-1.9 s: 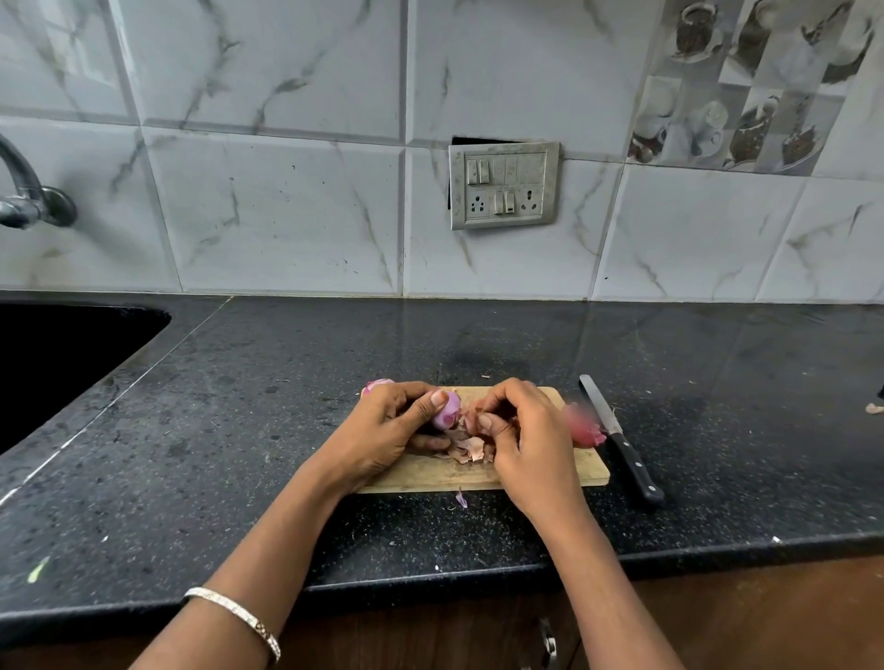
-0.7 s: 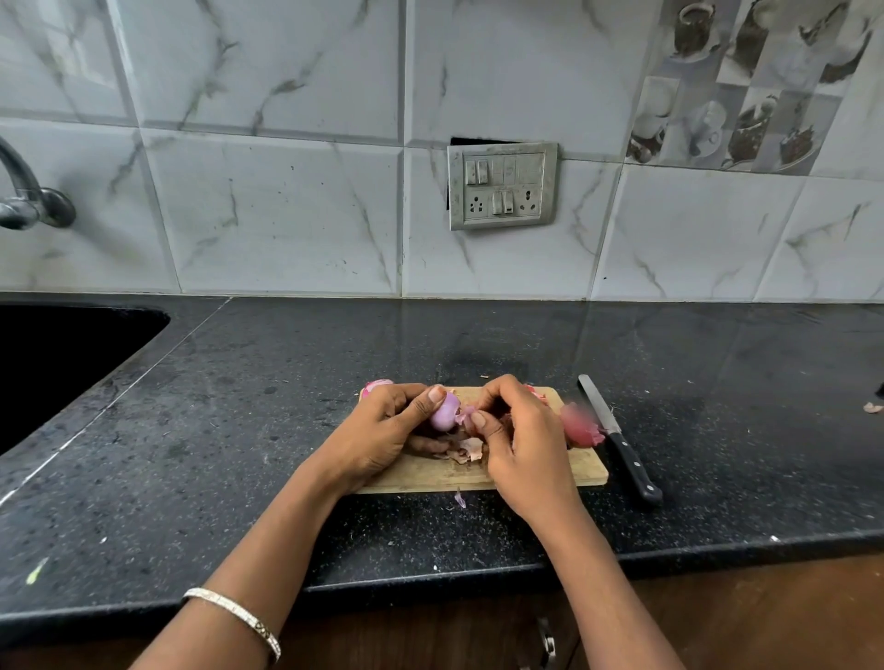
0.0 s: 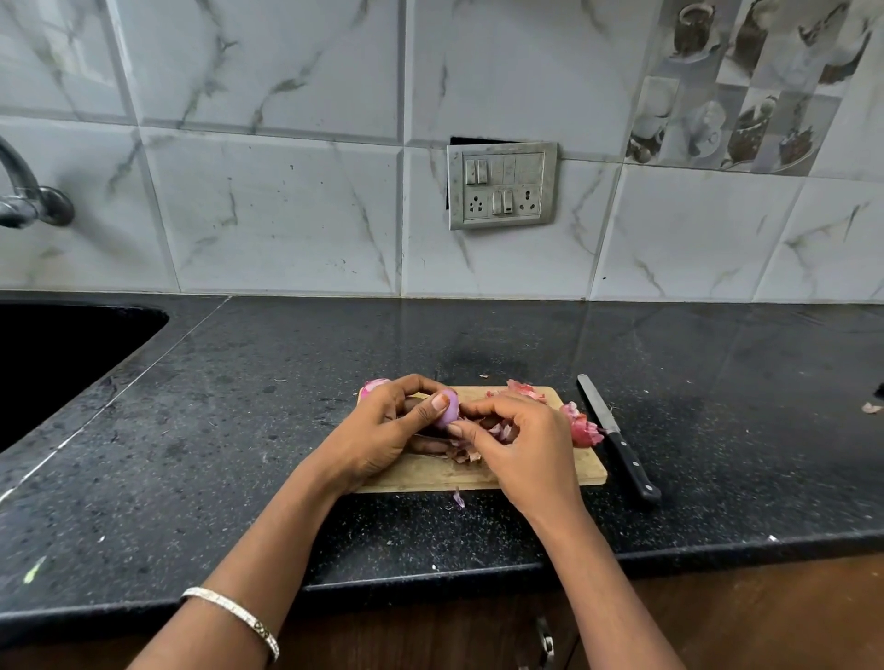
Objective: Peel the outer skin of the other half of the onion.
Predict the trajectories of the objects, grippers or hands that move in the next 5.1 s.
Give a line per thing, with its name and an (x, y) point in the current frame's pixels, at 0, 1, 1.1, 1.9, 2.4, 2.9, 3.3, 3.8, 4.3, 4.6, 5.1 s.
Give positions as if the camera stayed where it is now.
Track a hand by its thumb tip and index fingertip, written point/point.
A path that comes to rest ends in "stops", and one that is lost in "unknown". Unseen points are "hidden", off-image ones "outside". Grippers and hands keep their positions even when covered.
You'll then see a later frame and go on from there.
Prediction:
small purple onion piece: (446, 406) (446, 408) (446, 408) (445, 409) (446, 415) (443, 406) (434, 393) (430, 390) (433, 398) (439, 405) (445, 432)
black-handled kitchen knife: (616, 438) (616, 438) (616, 438) (616, 438) (616, 438) (616, 438) (616, 438) (616, 438) (616, 438) (616, 438) (609, 418)
left hand: (445, 400)/(455, 400) (436, 389)/(462, 400) (438, 389)/(462, 400) (440, 390)/(460, 396) (441, 395)/(461, 404) (436, 392)/(455, 395) (432, 388)/(437, 375) (425, 385)/(433, 367) (444, 410)/(439, 375) (443, 420)/(442, 386) (463, 458)/(443, 420)
right hand: (453, 423)/(458, 408) (451, 422)/(461, 421) (450, 425)/(462, 426) (452, 423)/(459, 424) (452, 416)/(461, 412) (506, 418)/(486, 413) (517, 415)/(489, 394) (468, 424)/(462, 420) (454, 412)/(447, 392) (504, 404)/(484, 380) (605, 415)/(618, 403)

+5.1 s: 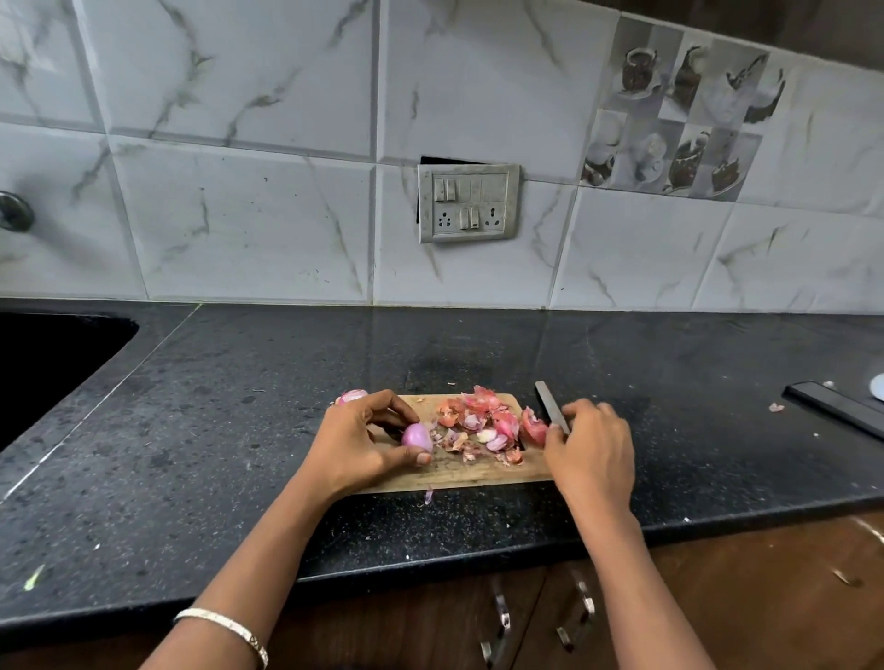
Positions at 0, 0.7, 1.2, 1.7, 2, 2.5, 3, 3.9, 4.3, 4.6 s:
small purple onion piece: (417, 438) (409, 439) (407, 437) (406, 437) (409, 439) (408, 437) (408, 435) (397, 415) (395, 418) (399, 426)
black-handled kitchen knife: (559, 423) (499, 419) (438, 458) (417, 432) (426, 441) (433, 445) (464, 440) (437, 409) (468, 406) (482, 412)
left hand: (433, 461)/(416, 427) (422, 457)/(402, 430) (420, 454)/(404, 425) (419, 451)/(404, 433) (421, 452)/(405, 435) (421, 447)/(404, 431) (415, 450)/(403, 427) (403, 428)/(400, 396) (407, 437)/(405, 401) (413, 445)/(406, 406)
right hand: (556, 420)/(568, 409) (504, 427)/(497, 397) (446, 460)/(437, 425) (435, 453)/(427, 408) (444, 478)/(438, 420) (456, 482)/(440, 422) (470, 445)/(464, 409) (414, 431)/(416, 407) (450, 413)/(448, 405) (465, 422)/(468, 416)

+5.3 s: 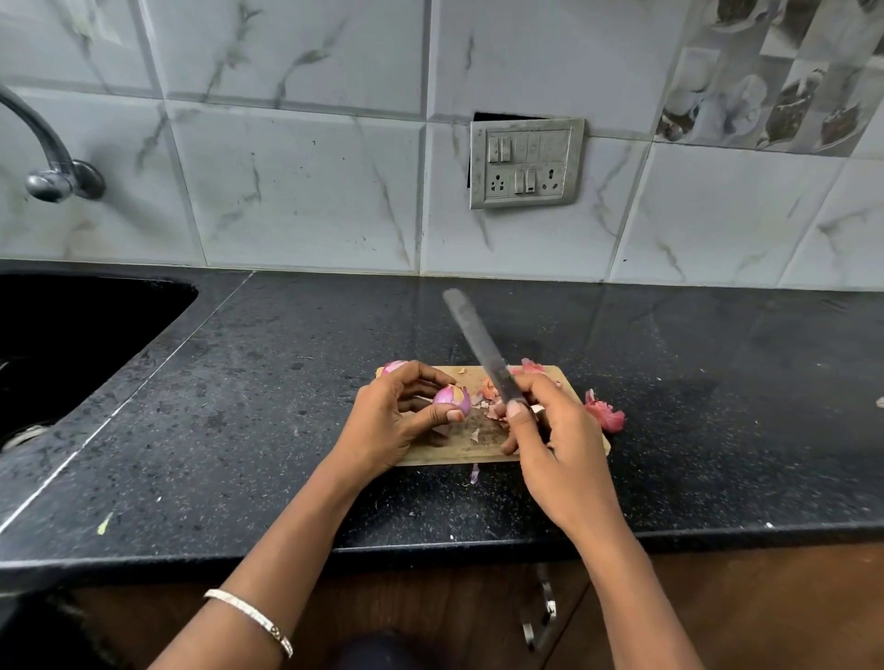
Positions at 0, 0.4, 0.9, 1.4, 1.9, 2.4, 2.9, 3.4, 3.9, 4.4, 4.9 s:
small purple onion piece: (452, 401) (442, 392) (430, 384) (433, 389) (434, 394) (433, 392) (443, 396) (459, 379) (470, 386) stops
black-handled kitchen knife: (510, 392) (528, 425) (522, 439) (532, 447) (530, 451) (562, 428) (607, 395) (647, 420) stops
left hand: (459, 414)/(449, 388) (456, 407)/(450, 375) (450, 397)/(431, 369) (454, 403)/(434, 377) (457, 413)/(428, 383) (455, 410)/(427, 382) (455, 415)/(454, 379) (469, 401)/(464, 362) (486, 404)/(476, 366) (485, 409)/(478, 370) (488, 413)/(479, 369)
right hand: (511, 401)/(495, 389) (529, 425)/(519, 383) (525, 438)/(511, 400) (532, 447)/(517, 423) (531, 450)/(516, 442) (564, 426)/(547, 401) (605, 398)/(609, 395) (519, 358)/(518, 353) (482, 381)/(485, 373) (486, 389)/(491, 385) (491, 386)/(490, 389)

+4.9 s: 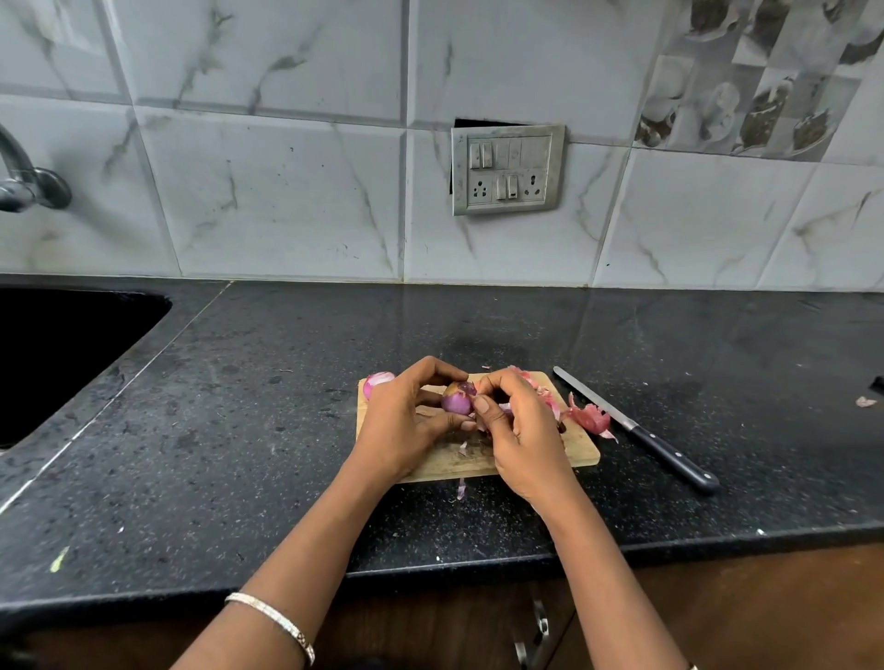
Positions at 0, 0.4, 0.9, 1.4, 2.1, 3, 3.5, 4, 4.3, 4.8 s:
left hand: (474, 425)/(463, 379) (476, 423)/(462, 385) (465, 419)/(462, 386) (468, 410)/(451, 375) (459, 398)/(468, 366) (454, 411)/(468, 385) stops
right hand: (477, 397)/(476, 400) (482, 396)/(480, 394) (472, 393)/(480, 387) (500, 395)/(481, 386) (483, 389)/(477, 381) (468, 406)/(469, 401) (474, 400)/(472, 402) (467, 410)/(468, 396) stops

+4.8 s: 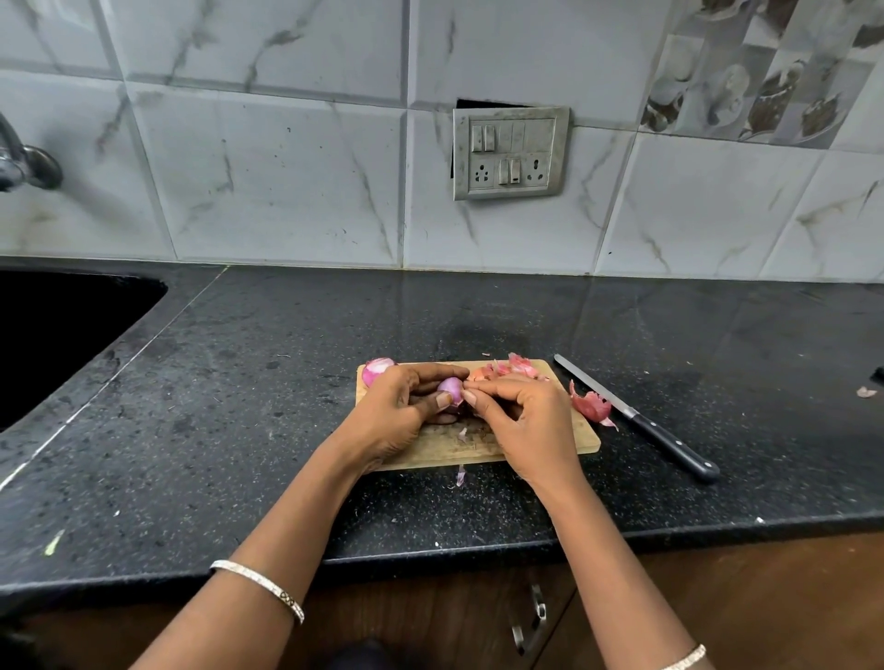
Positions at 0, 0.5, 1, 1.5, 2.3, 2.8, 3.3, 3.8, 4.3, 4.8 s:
left hand: (454, 397)/(469, 375) (454, 398)/(467, 374) (455, 397)/(468, 373) (455, 396)/(467, 372) (456, 398)/(471, 373) (463, 392)/(472, 367) (464, 396)/(468, 365) (463, 409)/(449, 374) (461, 393)/(464, 370) (456, 382)/(470, 368)
right hand: (469, 392)/(466, 381) (482, 397)/(465, 387) (485, 391)/(467, 386) (471, 391)/(471, 395) (482, 386)/(481, 390) (484, 383)/(480, 385) (486, 383)/(482, 384) (468, 387)/(464, 384) (474, 385)/(469, 382) (479, 386)/(468, 380)

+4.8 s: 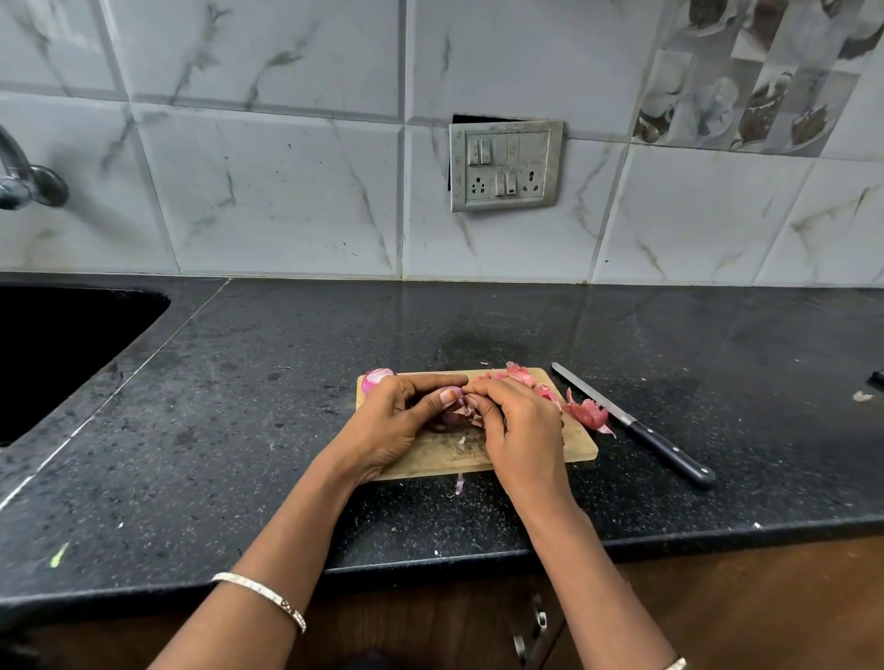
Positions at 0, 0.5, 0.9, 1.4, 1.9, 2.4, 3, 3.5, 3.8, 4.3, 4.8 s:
left hand: (454, 392)/(468, 378) (455, 394)/(473, 384) (456, 399)/(473, 386) (455, 397)/(473, 387) (453, 398)/(472, 385) (458, 403)/(462, 381) (460, 411)/(462, 376) (460, 416)/(453, 385) (457, 423)/(448, 396) (463, 422)/(449, 395) (459, 433)/(455, 386)
right hand: (476, 395)/(466, 389) (478, 402)/(468, 395) (478, 399)/(466, 397) (476, 423)/(467, 397) (466, 396)/(468, 398) (479, 389)/(480, 392) (477, 394)/(466, 388) (462, 395)/(460, 387) (463, 399)/(459, 392) (459, 396)/(466, 404) (469, 397)/(470, 398)

